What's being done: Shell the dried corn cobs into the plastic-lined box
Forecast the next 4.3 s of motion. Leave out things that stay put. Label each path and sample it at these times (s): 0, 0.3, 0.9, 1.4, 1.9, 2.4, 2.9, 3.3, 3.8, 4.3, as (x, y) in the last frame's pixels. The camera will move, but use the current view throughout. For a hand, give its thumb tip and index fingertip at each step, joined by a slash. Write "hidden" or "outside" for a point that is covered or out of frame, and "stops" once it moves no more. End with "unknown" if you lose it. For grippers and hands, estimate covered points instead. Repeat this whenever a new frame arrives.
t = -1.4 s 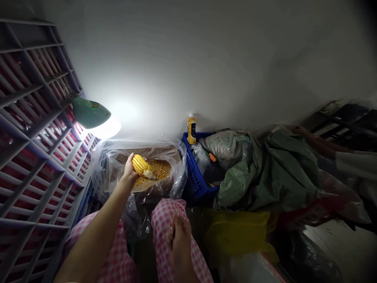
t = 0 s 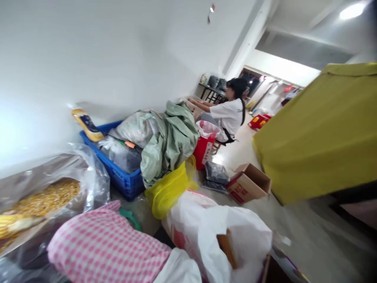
dried yellow corn cob: hidden hidden outside outside (1, 224) (21, 225) (27, 217) (31, 219) (32, 241) (45, 246)
screwdriver with orange and black handle: (124, 142) (124, 142) (124, 142) (125, 148) (121, 143) (87, 183) (81, 198) (84, 189) (60, 203) (71, 210)

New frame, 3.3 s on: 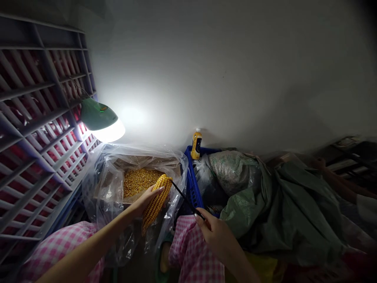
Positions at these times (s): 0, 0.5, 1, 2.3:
dried yellow corn cob: (157, 201) (144, 212) (141, 218) (161, 194)
screwdriver with orange and black handle: (194, 209) (168, 199) (169, 210) hidden
left hand: (165, 188)/(165, 191) (159, 201)/(158, 202) (147, 203)/(147, 203) (165, 195)/(162, 186)
right hand: (197, 217)/(194, 209) (170, 200)/(171, 205) (172, 211)/(173, 218) unknown

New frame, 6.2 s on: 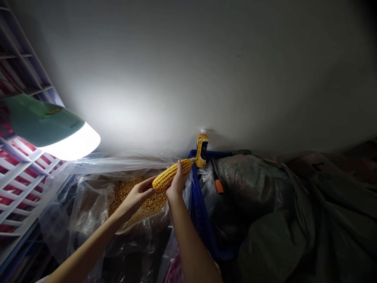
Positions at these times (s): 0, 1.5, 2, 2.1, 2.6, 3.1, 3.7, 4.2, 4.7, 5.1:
dried yellow corn cob: (173, 174) (194, 182) (192, 186) (191, 186) (190, 186) (182, 181) (166, 173) stops
right hand: (181, 163)/(185, 161) (202, 173)/(198, 169) (200, 175)/(193, 172) (196, 174)/(192, 173) (197, 173)/(197, 171) (192, 167)/(193, 166) (171, 162)/(179, 162) (169, 162)/(177, 163) (170, 163)/(180, 164) (172, 164)/(181, 164)

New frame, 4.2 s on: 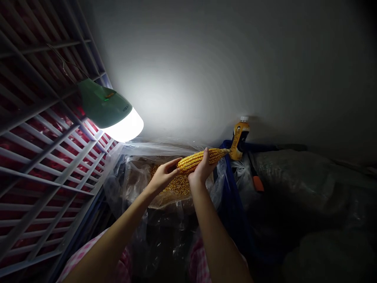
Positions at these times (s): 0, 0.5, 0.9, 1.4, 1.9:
dried yellow corn cob: (199, 160) (202, 160) (201, 162) (203, 163) (216, 159)
left hand: (182, 169)/(182, 159) (181, 172)/(186, 159) (182, 172)/(186, 159) (185, 178)/(186, 163) (183, 182)/(178, 166)
right hand: (208, 150)/(214, 152) (209, 151)/(217, 153) (211, 152)/(219, 153) (212, 154)/(218, 154) (219, 153)/(233, 152)

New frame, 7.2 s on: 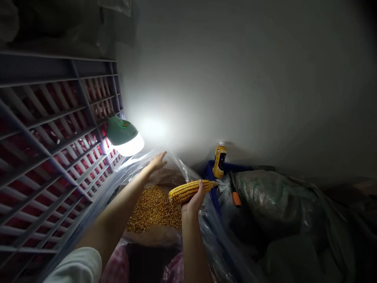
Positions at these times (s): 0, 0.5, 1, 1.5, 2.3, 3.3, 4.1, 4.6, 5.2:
dried yellow corn cob: (190, 191) (187, 187) (186, 185) (185, 183) stops
left hand: (165, 158)/(163, 151) (172, 173)/(174, 178) (173, 195)/(179, 188) (167, 187)/(174, 185) (167, 191)/(173, 187) (170, 191)/(175, 188) (174, 193)/(178, 187) (173, 195)/(176, 186) (174, 197)/(175, 187)
right hand: (201, 182)/(203, 182) (195, 175)/(195, 175) (193, 173)/(192, 174) (193, 172)/(193, 172) (193, 171)/(193, 171) (190, 170)/(193, 170) (191, 171)/(195, 171) stops

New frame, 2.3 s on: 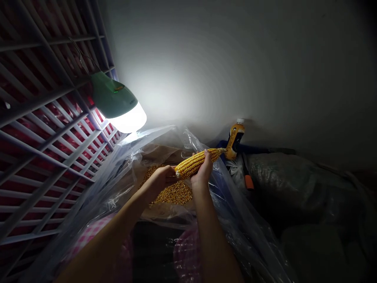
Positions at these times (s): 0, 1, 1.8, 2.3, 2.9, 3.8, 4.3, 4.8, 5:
left hand: (176, 173)/(183, 169) (180, 173)/(185, 170) (185, 177)/(189, 168) (184, 178)/(186, 167) (184, 180)/(185, 168) (185, 180)/(184, 170) (186, 181)/(184, 163) (187, 183)/(194, 175) (189, 186)/(195, 175)
right hand: (208, 151)/(206, 151) (205, 150)/(207, 150) (205, 151)/(209, 151) (208, 151)/(210, 152) (208, 152)/(209, 152) (205, 151)/(209, 152) (207, 151)/(206, 151) (209, 146)/(206, 141) (209, 147)/(211, 143)

